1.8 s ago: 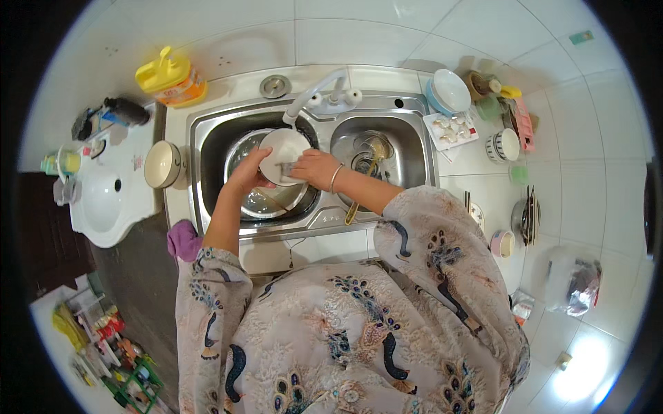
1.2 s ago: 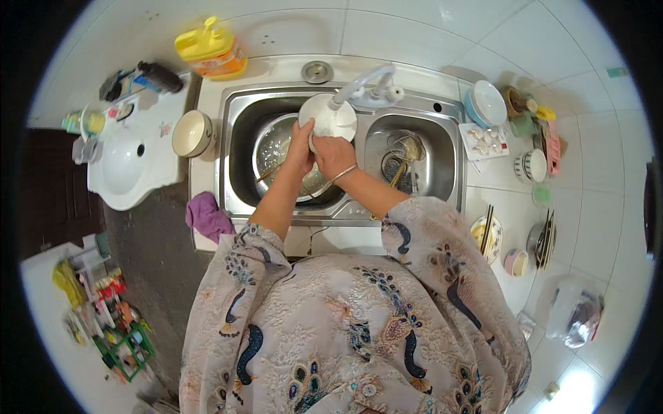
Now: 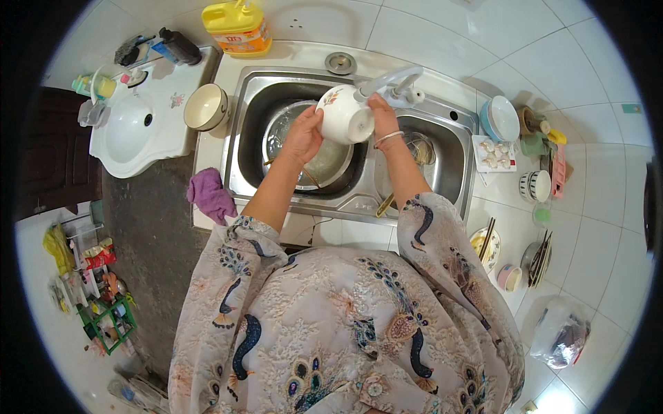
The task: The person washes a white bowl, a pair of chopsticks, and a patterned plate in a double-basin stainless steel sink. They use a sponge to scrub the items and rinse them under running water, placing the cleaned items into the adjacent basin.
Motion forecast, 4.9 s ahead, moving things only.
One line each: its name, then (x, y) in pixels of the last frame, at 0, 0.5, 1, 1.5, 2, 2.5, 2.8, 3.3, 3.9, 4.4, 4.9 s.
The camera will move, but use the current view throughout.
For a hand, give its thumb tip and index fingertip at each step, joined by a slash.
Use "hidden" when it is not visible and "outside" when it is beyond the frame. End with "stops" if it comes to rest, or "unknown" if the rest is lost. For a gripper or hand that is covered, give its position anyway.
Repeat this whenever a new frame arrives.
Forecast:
white bowl with flower print: (345, 114) (339, 109) (347, 119) (342, 118) (339, 120) (331, 121) (324, 119) (254, 98) (193, 98) (192, 105) (192, 105)
grey dish sponge cloth: (365, 112) (372, 114) (378, 116) (344, 136) (350, 134) (370, 115) (368, 124) (347, 109) (351, 117) (346, 129) (377, 140)
brown wooden chopsticks: (276, 160) (276, 160) (276, 160) (276, 160) (276, 160) (276, 160) (276, 160) (276, 160) (276, 160) (276, 160) (302, 146)
left hand: (322, 110)/(330, 104) (309, 108)/(320, 101) (320, 105)/(336, 110) (331, 112)/(331, 117) (330, 116)/(327, 121) (320, 125)/(326, 129) (309, 132)/(310, 130) (236, 117)/(218, 97) (194, 114)/(195, 116) (252, 142)/(245, 136) (291, 157)/(291, 155)
right hand: (367, 97)/(361, 91) (372, 95)/(356, 98) (370, 110)/(365, 107) (346, 149)/(345, 138) (355, 140)/(358, 129) (369, 136)/(370, 116) (375, 128)/(376, 118) (360, 105)/(354, 102) (364, 111)/(352, 107) (353, 123)/(349, 125) (382, 136)/(383, 136)

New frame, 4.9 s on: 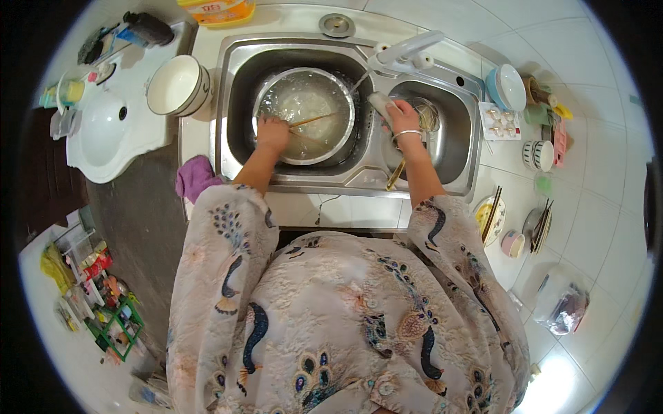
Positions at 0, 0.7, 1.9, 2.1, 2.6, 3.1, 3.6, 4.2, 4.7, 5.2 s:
grey dish sponge cloth: (381, 108) (375, 86) (373, 98) stops
brown wooden chopsticks: (305, 122) (320, 130) (448, 202) (459, 210) (466, 202) (442, 177) (307, 241) (179, 244) (193, 224) (332, 127)
dark and cream chopsticks: (491, 214) (491, 214) (482, 205) (479, 203) (501, 212) (498, 191) (392, 155) (270, 179) (324, 156) (342, 124)
floral patterned plate: (488, 220) (488, 220) (488, 220) (488, 220) (478, 216) (465, 191) (344, 180) (244, 198) stops
left hand: (284, 130)/(284, 128) (305, 138)/(312, 130) (409, 173)/(410, 172) (425, 184)/(426, 184) (447, 196)/(447, 194) (438, 178)/(438, 177) (299, 181)/(301, 175) (213, 205)/(217, 199) (235, 176)/(238, 168) (330, 132)/(334, 131)
right hand: (386, 104)/(386, 103) (376, 103)/(376, 85) (466, 207)/(474, 205) (466, 212)/(471, 210) (481, 215)/(484, 216) (477, 194)/(478, 195) (378, 157)/(380, 153) (284, 184)/(288, 176) (321, 144)/(321, 146) (327, 126)/(326, 135)

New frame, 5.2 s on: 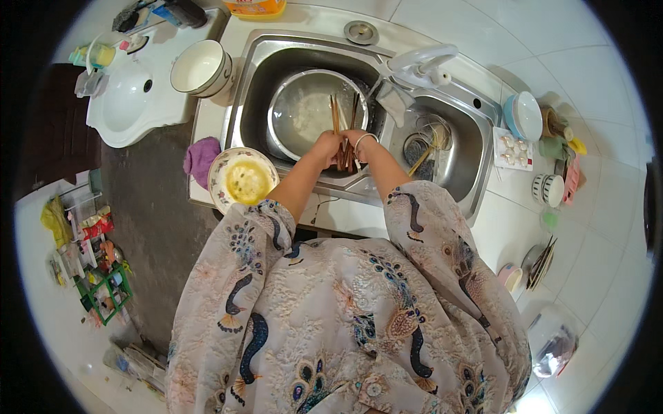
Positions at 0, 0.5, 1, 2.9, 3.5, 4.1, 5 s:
grey dish sponge cloth: (394, 100) (394, 100) (394, 100) (360, 83) (347, 105) (367, 99) (354, 128)
brown wooden chopsticks: (338, 128) (327, 132) (321, 128) (342, 124) (340, 120) (316, 113) (280, 99)
dark and cream chopsticks: (351, 128) (335, 123) (328, 122) (346, 124) (343, 121) (319, 113) (283, 99)
left hand: (341, 136)/(345, 136) (331, 136)/(341, 137) (328, 135)/(334, 134) (345, 150)/(341, 139) (332, 138)/(327, 130) (310, 134)/(309, 144) (273, 123)/(277, 132)
right hand: (340, 130)/(338, 139) (328, 129)/(330, 134) (332, 122)/(325, 124) (354, 79)/(348, 87) (346, 92)/(338, 99) (358, 102)/(362, 108) (351, 121)/(357, 127)

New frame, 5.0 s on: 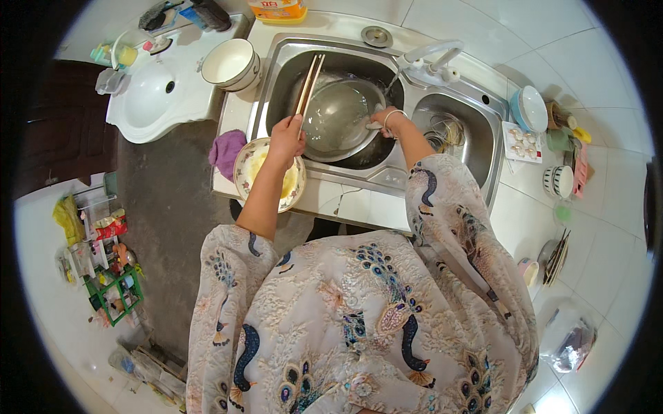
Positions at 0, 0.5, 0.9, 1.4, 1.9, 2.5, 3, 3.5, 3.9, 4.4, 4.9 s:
grey dish sponge cloth: (375, 122) (402, 113) (413, 105) (433, 150) (475, 193) (456, 182) (377, 103) (373, 91) (387, 87) (370, 99) (371, 100)
brown wooden chopsticks: (307, 93) (306, 82) (309, 80) (319, 79) (360, 97) (371, 105) (371, 99) (363, 113) (367, 121) (363, 117) (375, 106)
dark and cream chopsticks: (310, 93) (310, 82) (315, 80) (324, 80) (365, 98) (374, 106) (373, 99) (365, 113) (368, 121) (363, 117) (375, 106)
round stainless steel basin: (341, 119) (363, 113) (377, 92) (400, 110) (477, 143) (466, 140) stops
left hand: (300, 115)/(303, 124) (300, 107)/(303, 115) (304, 104)/(307, 112) (315, 100)/(318, 109) (348, 112)/(347, 120) (358, 125)/(359, 131) (364, 126)/(367, 128) (351, 128)/(351, 128) (352, 138)/(352, 144) (366, 124)/(362, 134) (376, 137)/(373, 129)
right hand: (371, 119)/(376, 125) (398, 110)/(404, 117) (408, 115)/(421, 105) (431, 152)/(452, 130) (480, 189)/(478, 189) (465, 172)/(476, 171) (379, 98)/(382, 97) (379, 77)/(364, 88) (391, 77)/(376, 85) (368, 87)/(364, 90) (374, 87)/(366, 91)

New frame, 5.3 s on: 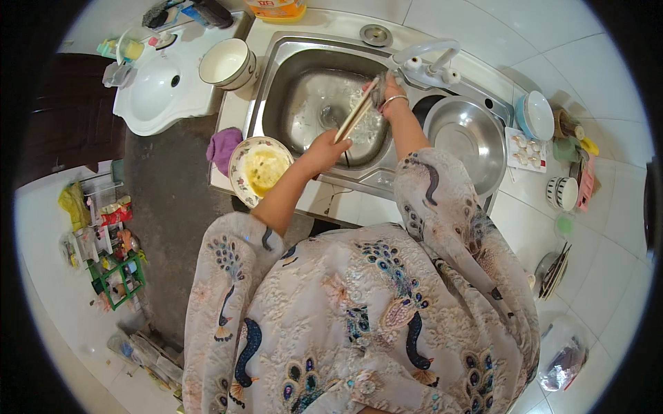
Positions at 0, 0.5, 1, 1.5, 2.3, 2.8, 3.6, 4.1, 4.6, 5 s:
grey dish sponge cloth: (380, 89) (386, 87) (393, 84) (372, 90) (371, 98) (379, 92) (370, 104) hidden hidden hidden
brown wooden chopsticks: (353, 115) (326, 91) (340, 98) (353, 125) (361, 118) (357, 108) (373, 84) (354, 98) (366, 112) (363, 110)
dark and cream chopsticks: (355, 116) (328, 91) (344, 99) (355, 125) (361, 118) (358, 110) (382, 86) (359, 103) (368, 114) (364, 111)
left hand: (348, 141)/(341, 145) (319, 125)/(312, 124) (346, 126)/(343, 125) (361, 140)/(362, 139) (354, 122)/(361, 135) (347, 132)/(341, 123) (347, 124)/(345, 131) (340, 125)/(344, 127) (343, 136)/(350, 137) (337, 126)/(347, 129)
right hand: (383, 77)/(373, 83) (365, 146)/(364, 142) (384, 97)/(386, 81) (376, 72)/(364, 85) (376, 79)/(366, 86) (387, 72)/(374, 78) (364, 86)/(355, 95) (389, 109)/(405, 89) (410, 81)/(395, 78) (406, 71)/(397, 68)

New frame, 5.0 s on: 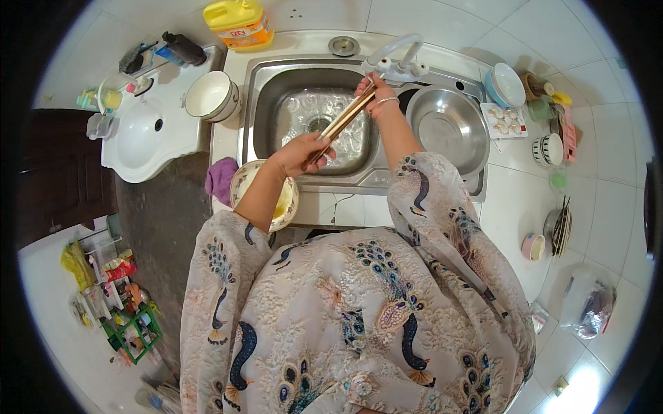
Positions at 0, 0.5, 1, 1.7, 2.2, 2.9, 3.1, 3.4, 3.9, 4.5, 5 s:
brown wooden chopsticks: (345, 117) (339, 104) (349, 94) (387, 97) (391, 95) (317, 101) (329, 103) (331, 104) (345, 107) (338, 105) (351, 111)
dark and cream chopsticks: (346, 118) (339, 105) (349, 95) (387, 97) (391, 95) (317, 101) (329, 103) (333, 107) (347, 108) (338, 105) (351, 111)
left hand: (326, 136)/(335, 137) (294, 120)/(300, 125) (302, 96)/(313, 102) (332, 69)/(342, 72) (357, 74)/(366, 77) (283, 109)/(285, 120) (308, 120)/(304, 121) (307, 120)/(310, 130) (330, 126)/(335, 132) (305, 115)/(312, 117) (329, 136)/(322, 134)
right hand: (375, 73)/(367, 73) (387, 67)/(373, 74) (389, 67)/(385, 77) (433, 100)/(427, 103) (434, 93)/(429, 104) (358, 65)/(345, 73) (373, 67)/(360, 67) (371, 68)/(361, 68) (371, 70)/(361, 74) (378, 77)/(367, 79) (390, 111)/(389, 113)

